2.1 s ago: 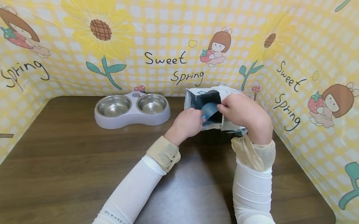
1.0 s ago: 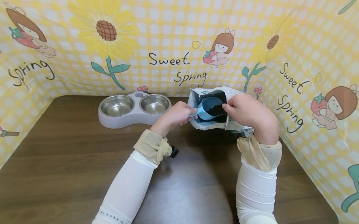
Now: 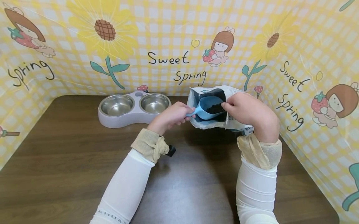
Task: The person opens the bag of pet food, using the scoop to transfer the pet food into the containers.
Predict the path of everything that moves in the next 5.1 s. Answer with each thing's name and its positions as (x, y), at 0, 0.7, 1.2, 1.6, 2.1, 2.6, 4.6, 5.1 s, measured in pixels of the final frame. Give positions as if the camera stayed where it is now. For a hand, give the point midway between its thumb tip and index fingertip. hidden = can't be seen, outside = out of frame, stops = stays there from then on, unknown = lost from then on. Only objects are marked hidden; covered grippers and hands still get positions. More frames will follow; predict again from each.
light blue plastic scoop: (206, 108) (204, 108) (202, 108) (199, 108) (189, 106) (170, 103) (141, 97) (140, 97)
left hand: (189, 113) (184, 113) (180, 112) (174, 112) (161, 111) (142, 108) (121, 105) (121, 105)

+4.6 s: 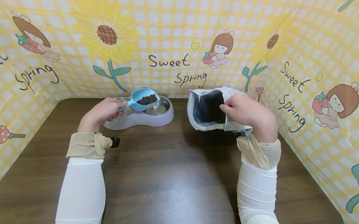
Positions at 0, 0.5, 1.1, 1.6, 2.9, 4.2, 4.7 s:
light blue plastic scoop: (142, 100) (141, 99) (142, 99) (147, 100) (152, 103) stops
left hand: (122, 107) (123, 108) (125, 107) (128, 108) (136, 109) (136, 105) (136, 105)

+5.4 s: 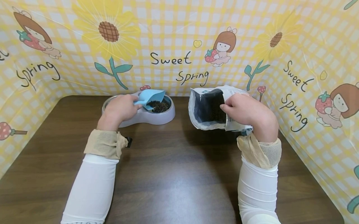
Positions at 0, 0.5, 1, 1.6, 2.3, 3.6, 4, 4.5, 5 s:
light blue plastic scoop: (150, 98) (147, 96) (148, 95) (155, 92) (189, 109) (207, 106) (208, 105) (209, 109) (209, 109)
left hand: (136, 103) (134, 100) (134, 101) (134, 103) (158, 116) (189, 116) (191, 116) stops

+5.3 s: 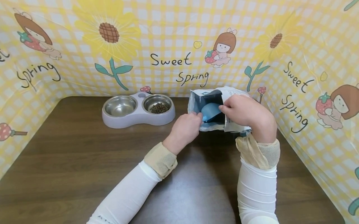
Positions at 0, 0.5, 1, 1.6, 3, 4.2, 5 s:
light blue plastic scoop: (210, 112) (208, 115) (208, 117) (208, 115) (205, 112) (203, 110) (199, 108)
left hand: (195, 121) (194, 124) (192, 122) (188, 120) (180, 119) (176, 117) (169, 113)

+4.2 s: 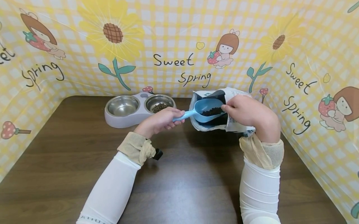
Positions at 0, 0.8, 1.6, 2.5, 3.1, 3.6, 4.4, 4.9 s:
light blue plastic scoop: (205, 111) (201, 108) (192, 109) (162, 102) (147, 97) stops
left hand: (178, 117) (171, 114) (160, 113) (128, 108) (120, 105) (125, 106) (127, 108) (128, 108)

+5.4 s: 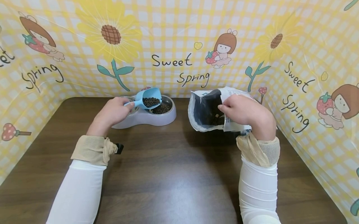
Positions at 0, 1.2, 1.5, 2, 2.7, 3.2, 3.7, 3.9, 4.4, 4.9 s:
light blue plastic scoop: (148, 99) (149, 99) (149, 99) (150, 99) (151, 98) (149, 96) (147, 95) (147, 95) (146, 93) (149, 91)

